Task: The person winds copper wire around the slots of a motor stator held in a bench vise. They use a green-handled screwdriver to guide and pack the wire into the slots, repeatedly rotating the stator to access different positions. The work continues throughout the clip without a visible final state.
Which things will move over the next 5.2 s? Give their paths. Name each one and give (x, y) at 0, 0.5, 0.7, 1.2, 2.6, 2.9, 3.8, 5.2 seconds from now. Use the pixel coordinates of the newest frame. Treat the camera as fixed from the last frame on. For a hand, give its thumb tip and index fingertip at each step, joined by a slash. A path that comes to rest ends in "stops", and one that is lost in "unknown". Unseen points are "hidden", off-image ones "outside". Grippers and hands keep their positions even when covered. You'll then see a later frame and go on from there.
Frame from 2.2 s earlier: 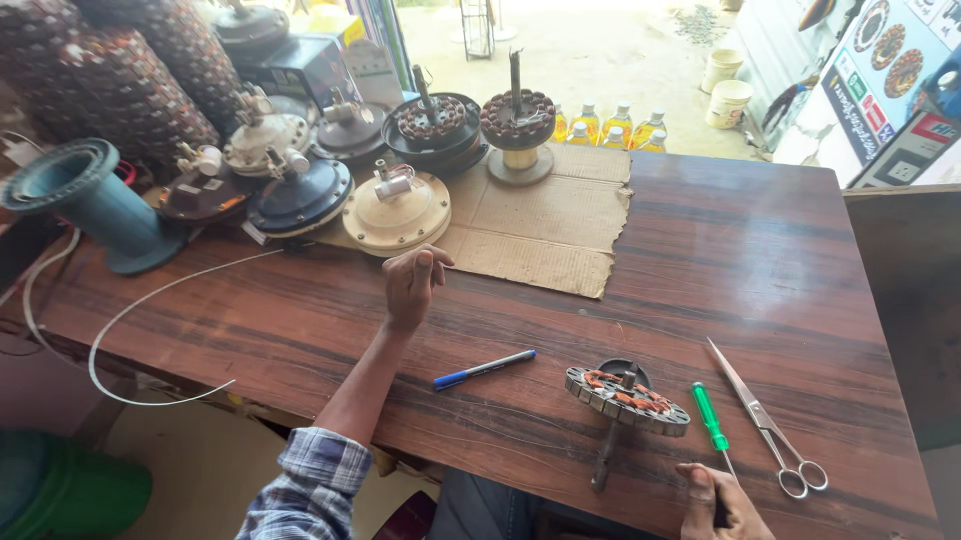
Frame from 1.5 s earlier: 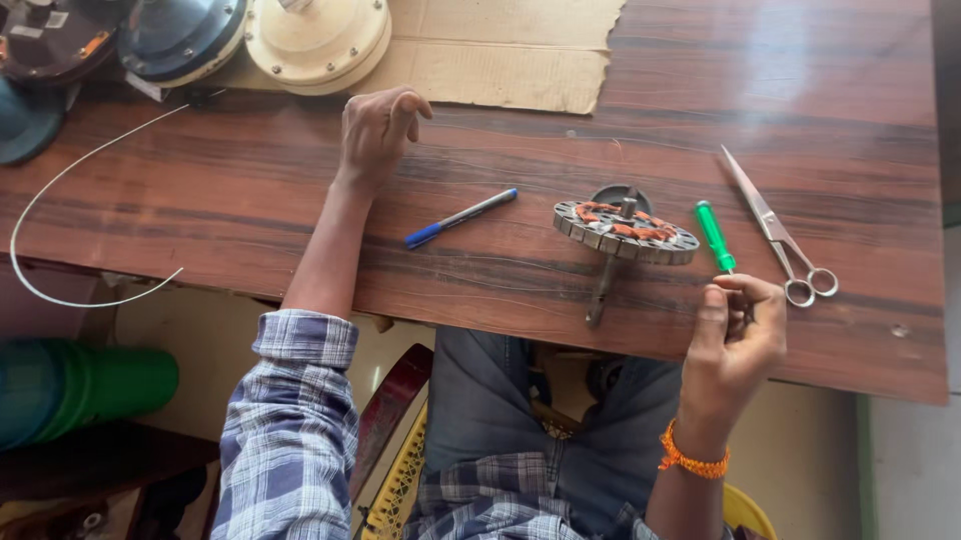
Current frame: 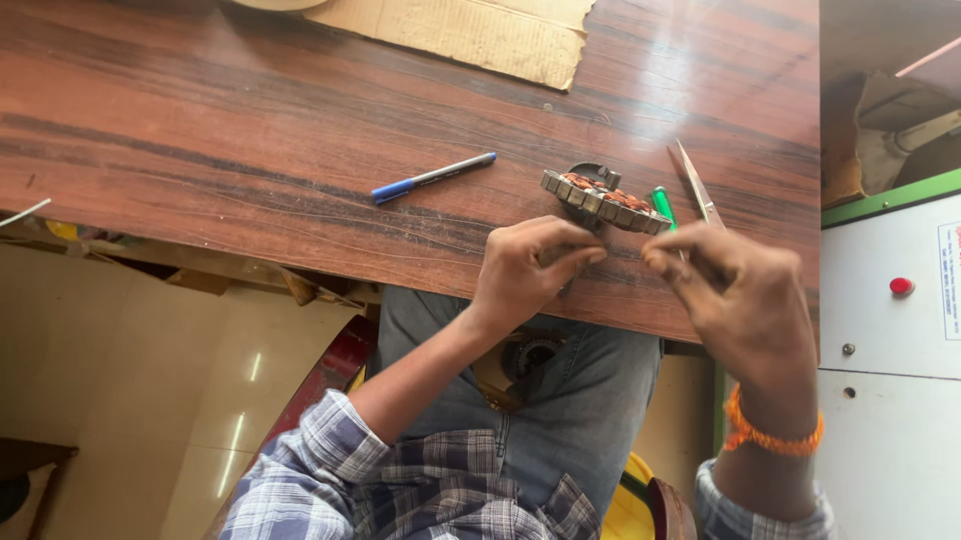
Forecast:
thin copper wire strand: (631, 251) (660, 235) (671, 228) (700, 213) hidden hidden (618, 165) hidden
left hand: (596, 254)/(592, 241) (592, 225)/(592, 230) (600, 221)/(594, 221) (597, 235)/(652, 157) (575, 272)/(585, 259) (582, 239)/(574, 241) (588, 220)/(586, 219) (588, 258)/(589, 254)
right hand: (658, 259)/(654, 245) (640, 160)/(643, 157) (669, 163)/(670, 163) (724, 212)/(716, 217) (630, 304)/(631, 292) (622, 173)/(624, 173) (636, 156)/(639, 154) (620, 322)/(616, 311)

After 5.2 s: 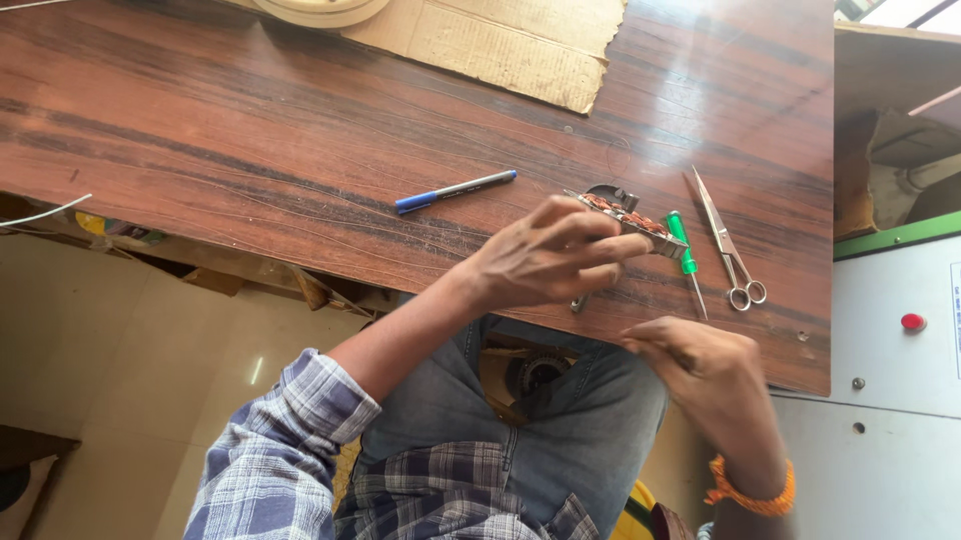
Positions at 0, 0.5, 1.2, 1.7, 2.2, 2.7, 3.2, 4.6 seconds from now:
left hand: (603, 277)/(604, 273) (606, 260)/(600, 266) (619, 234)/(689, 194) (609, 244)/(668, 213) (597, 274)/(608, 263) (604, 257)/(592, 254) (620, 256)/(624, 227) (594, 254)/(658, 200)
right hand: (632, 341)/(629, 330) (651, 187)/(658, 184) (744, 224)/(747, 217) (624, 303)/(617, 294) (626, 337)/(619, 328) (642, 199)/(638, 189) (668, 206)/(666, 201) (617, 295)/(615, 282)

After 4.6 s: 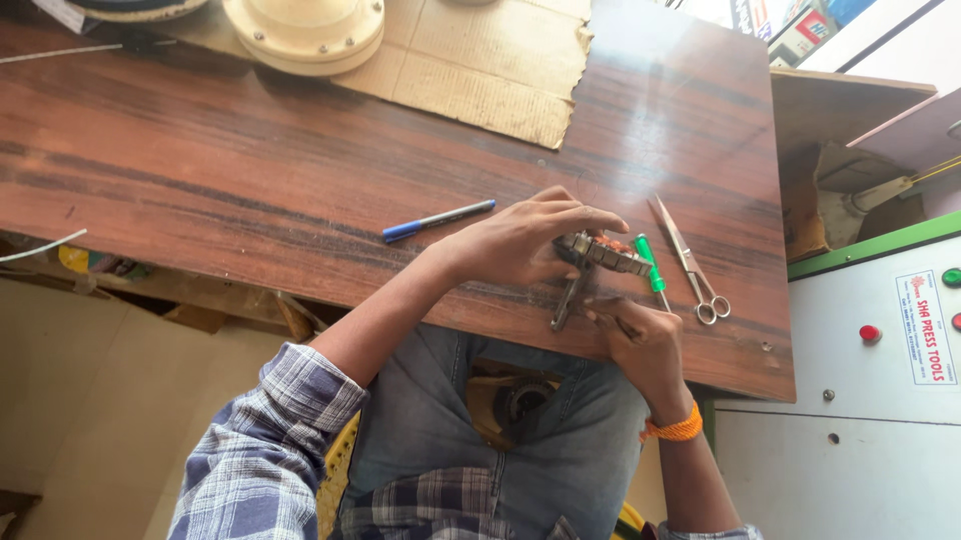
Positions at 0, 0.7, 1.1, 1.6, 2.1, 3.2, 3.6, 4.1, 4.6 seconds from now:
motor stator with copper coils: (601, 252) (613, 245) (609, 245) (598, 253) (600, 249) (610, 229) (606, 240) stops
thin copper wire strand: hidden hidden hidden hidden hidden (593, 319) (585, 318) (602, 298) hidden
left hand: (570, 274)/(623, 222) (568, 279)/(631, 208) (567, 279)/(637, 215) (571, 275)/(617, 230) (575, 273)/(609, 219) (568, 255)/(601, 169) (568, 262)/(602, 230) (562, 240)/(592, 222) (572, 286)/(603, 263)
right hand: (594, 313)/(591, 301) (591, 326)/(589, 320) (585, 329)/(584, 321) (595, 319)/(595, 310) (602, 320)/(603, 316) (598, 326)/(607, 325) (595, 326)/(601, 322) (614, 308)/(613, 302) (624, 296)/(626, 286)

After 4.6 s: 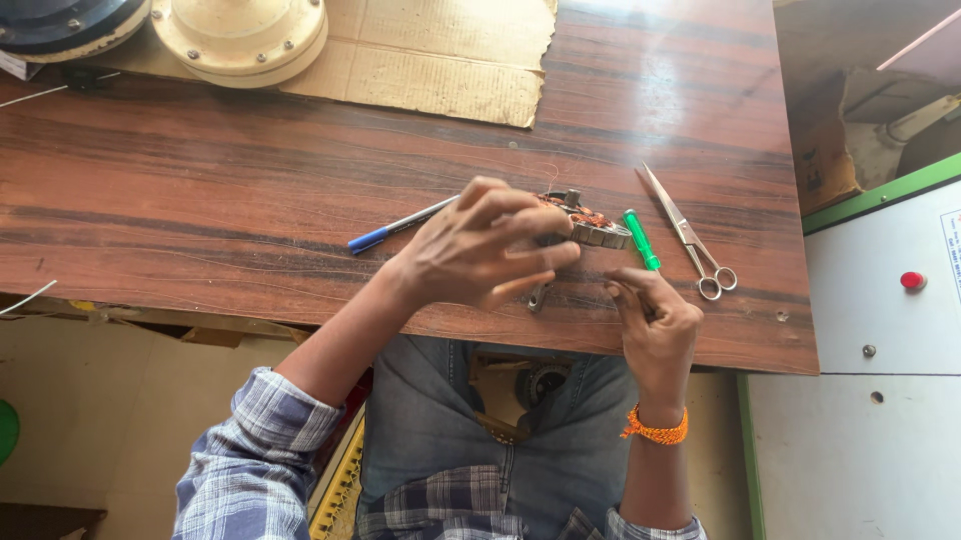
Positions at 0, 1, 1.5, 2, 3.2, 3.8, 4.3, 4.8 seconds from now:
motor stator with copper coils: (583, 224) (563, 218) (566, 220) (579, 226) (564, 218) (585, 234) (579, 229) (584, 221)
thin copper wire strand: hidden hidden (598, 179) (658, 221) hidden hidden (607, 250) hidden
left hand: (549, 280)/(576, 254) (565, 265)/(569, 261) (562, 241)/(558, 239) (571, 248)/(617, 161) (560, 263)/(556, 263) (583, 257)/(616, 212) (567, 242)/(599, 207) (569, 263)/(621, 240)
right hand: (613, 282)/(614, 270) (597, 204)/(594, 200) (609, 171)/(616, 169) (676, 221)/(676, 223) (609, 211)/(609, 205) (646, 189)/(647, 187) (618, 259)/(622, 261) (573, 304)/(568, 297)

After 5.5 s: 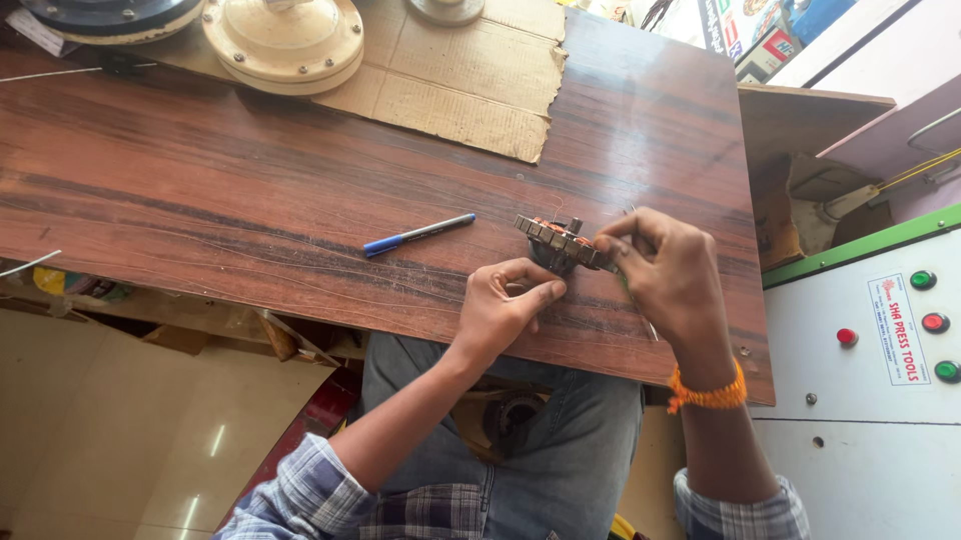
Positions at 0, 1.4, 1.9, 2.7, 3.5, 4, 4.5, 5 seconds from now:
motor stator with copper coils: (563, 243) (584, 254) (581, 244) (569, 246) (585, 256) (576, 253) (563, 245) (568, 247)
left hand: (561, 286)/(558, 286) (571, 270)/(602, 241) (559, 299)/(580, 294) (564, 274)/(562, 279) (565, 271)/(615, 215) (563, 273)/(612, 258) (571, 303)/(564, 296) (567, 271)/(565, 277)
right hand: (606, 241)/(605, 239) (603, 344)/(605, 339) (564, 368)/(561, 360) (604, 220)/(606, 223) (709, 266)/(706, 268) (552, 358)/(549, 351) (620, 264)/(616, 265) (605, 211)/(611, 213)

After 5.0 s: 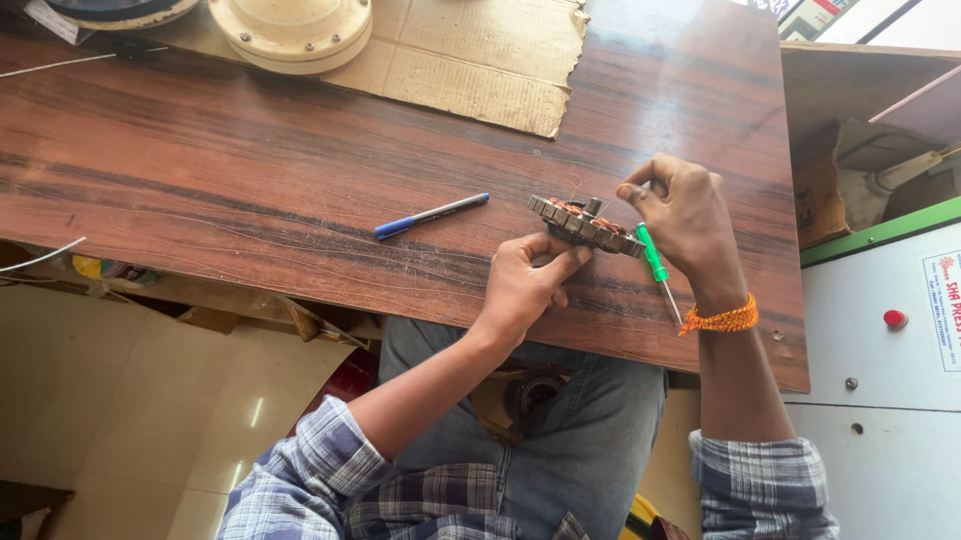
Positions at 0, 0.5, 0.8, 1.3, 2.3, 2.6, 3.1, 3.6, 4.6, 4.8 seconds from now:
motor stator with copper coils: (586, 226) (608, 239) (605, 236) (604, 236) (604, 237) (601, 238) (579, 222) (587, 225) (605, 235) (598, 226)
thin copper wire strand: (613, 199) (616, 237) (618, 260) (622, 300) hidden hidden hidden (617, 198) hidden hidden
left hand: (585, 251)/(583, 258) (595, 248)/(650, 209) (585, 250)/(636, 189) (594, 251)/(648, 186) (593, 248)/(654, 198) (572, 270)/(609, 268) (579, 276)/(579, 271) (586, 245)/(585, 253) (596, 254)/(646, 185) (592, 249)/(652, 234)
right hand: (626, 188)/(632, 190) (700, 209)/(705, 210) (710, 282)/(709, 281) (635, 315)/(632, 312) (592, 323)/(593, 314) (575, 331)/(571, 320) (621, 222)/(626, 221) (631, 190)/(636, 189) (611, 321)/(613, 314) (573, 332)/(570, 326)

